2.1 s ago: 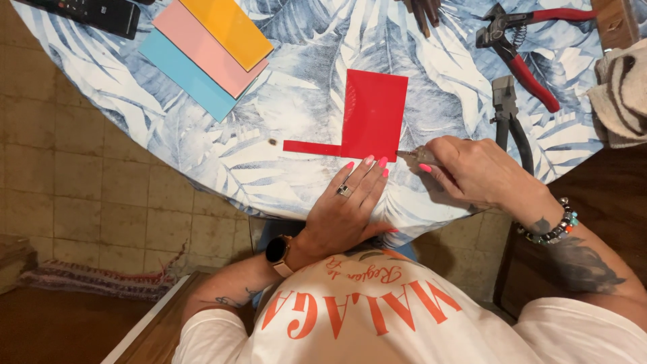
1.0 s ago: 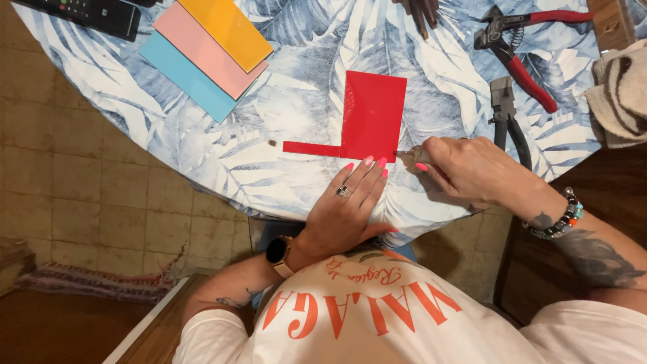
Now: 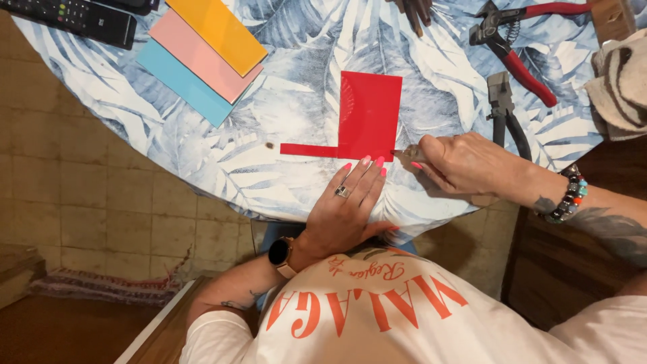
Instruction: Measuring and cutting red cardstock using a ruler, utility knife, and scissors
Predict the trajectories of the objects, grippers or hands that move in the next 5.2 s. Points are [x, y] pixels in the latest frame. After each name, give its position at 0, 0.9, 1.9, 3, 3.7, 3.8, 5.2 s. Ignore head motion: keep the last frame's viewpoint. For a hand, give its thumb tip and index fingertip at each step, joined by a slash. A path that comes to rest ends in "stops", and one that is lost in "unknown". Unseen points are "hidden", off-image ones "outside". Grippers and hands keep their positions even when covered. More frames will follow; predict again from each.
clear-handled glass cutter: [416, 154] [415, 153] [415, 156] [414, 155] [418, 161] [430, 120] [455, 91]
left hand: [402, 227]/[385, 171] [403, 227]/[386, 171] [426, 236]/[405, 170] [427, 235]/[402, 167] [427, 240]/[406, 175] [430, 243]/[409, 175] [324, 185]/[322, 152]
right hand: [421, 167]/[435, 157] [420, 167]/[434, 157] [420, 167]/[430, 159] [420, 169]/[432, 158] [421, 166]/[434, 152] [427, 131]/[442, 119] unknown

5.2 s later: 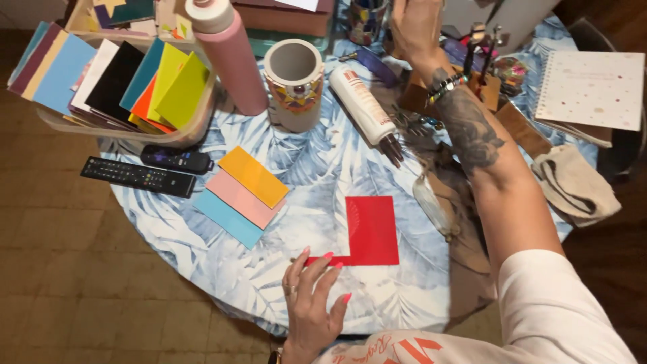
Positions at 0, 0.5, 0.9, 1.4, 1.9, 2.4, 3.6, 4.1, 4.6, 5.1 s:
clear plastic ruler: hidden hidden [433, 225] [348, 239] [259, 255] [296, 226] [324, 208] [385, 232] [410, 231] [394, 202]
thin black pen: hidden hidden hidden hidden hidden [342, 223] [393, 275] [386, 286] [430, 278] [430, 283]
left hand: [345, 294]/[340, 268] [339, 289]/[336, 265] [323, 251]/[258, 242] [298, 289]/[289, 268] [274, 285]/[282, 271] [355, 275]/[373, 266] [362, 297]/[363, 294] [367, 295]/[363, 301] [354, 282]/[338, 263] [365, 280]/[377, 283]

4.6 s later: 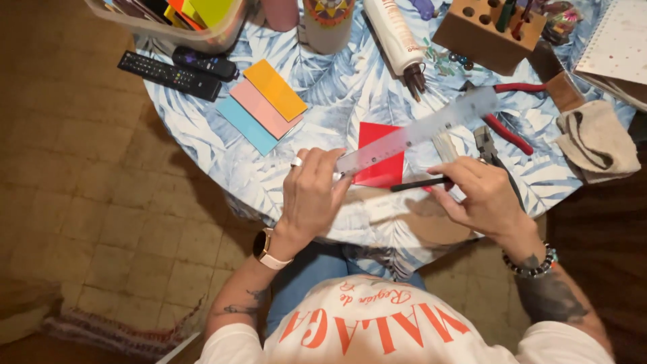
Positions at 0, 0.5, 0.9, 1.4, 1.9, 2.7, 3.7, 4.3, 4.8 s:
clear plastic ruler: [417, 131] [407, 100] [399, 101] [397, 106] [401, 108] [493, 136] [411, 166] [407, 172] [397, 180]
thin black pen: [427, 183] [426, 193] [430, 204] [429, 206] [428, 206] [469, 215] [441, 184] [442, 187] [411, 193]
left hand: [356, 175]/[344, 154] [367, 168]/[377, 179] [361, 168]/[376, 188] [361, 169]/[377, 189] [364, 171]/[380, 191] [409, 225]/[417, 219] [368, 223]/[372, 220] [345, 191]/[354, 185] [376, 213]/[369, 182]
right hand: [428, 186]/[430, 173] [430, 193]/[429, 187] [425, 192]/[428, 191] [417, 192]/[422, 194] [416, 192]/[421, 194] [428, 188]/[408, 171] [441, 180]/[441, 165] [436, 189]/[435, 168] [412, 194]/[411, 180]

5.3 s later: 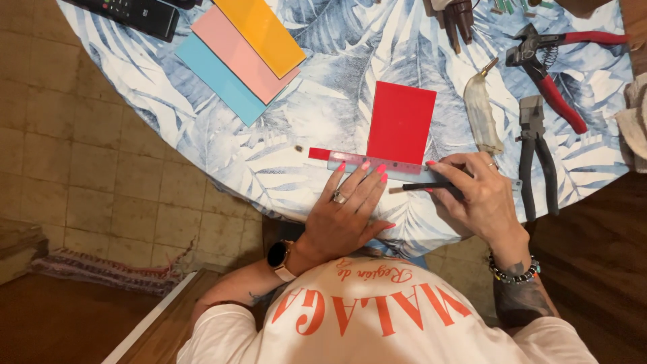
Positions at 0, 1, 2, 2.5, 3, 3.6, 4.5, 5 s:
clear plastic ruler: [422, 174] [422, 171] [424, 168] [425, 168] [422, 167] [400, 165] stops
thin black pen: [433, 186] [427, 185] [429, 183] [429, 182] [543, 163] [428, 165] [419, 168] [419, 169]
left hand: [395, 223]/[386, 178] [398, 223]/[390, 173] [400, 221]/[388, 174] [400, 221]/[383, 196] [396, 220]/[377, 196] stops
right hand: [433, 186]/[435, 170] [435, 184]/[435, 172] [434, 183]/[435, 172] [435, 183]/[434, 169] [526, 165]/[491, 146] [402, 162]/[395, 155] [398, 166]/[390, 161] [395, 165]/[390, 162]

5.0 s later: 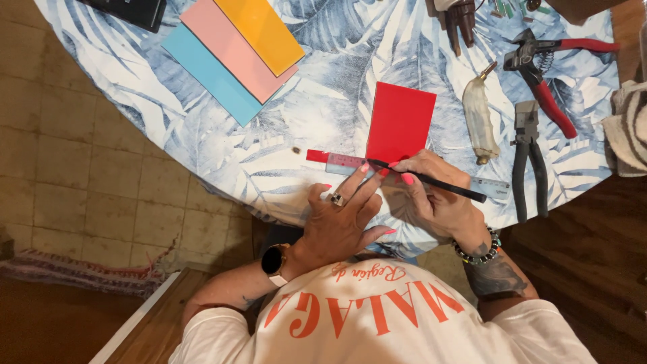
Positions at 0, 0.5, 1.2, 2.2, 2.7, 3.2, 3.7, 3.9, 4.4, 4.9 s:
clear-handled glass cutter: [479, 117] [479, 117] [479, 117] [479, 117] [479, 117] [507, 133] [462, 157] [452, 173] [445, 176] [442, 177]
clear plastic ruler: [402, 174] [409, 176] [419, 178] [406, 203] [413, 207] stops
thin black pen: [429, 180] [444, 182] [473, 186] [460, 208] [456, 149] stops
narrow red strip: [336, 159] [336, 159] [336, 159] [336, 159] [350, 165] [320, 157] stops
left hand: [393, 225]/[376, 200] [395, 226]/[376, 201] [398, 227]/[380, 200] [376, 259]/[366, 242] [351, 199]/[353, 185] [345, 177]/[353, 168] [439, 247]/[426, 193] [402, 222]/[375, 164] [388, 219]/[365, 159] [386, 219]/[368, 159]
right hand: [401, 174]/[394, 170] [419, 174]/[411, 171] [452, 179]/[444, 178] [435, 220]/[448, 210] [478, 164]/[477, 145] [507, 144]/[515, 118] [465, 182]/[465, 162] [455, 189]/[458, 164] [451, 189]/[457, 172] [449, 190]/[454, 175]

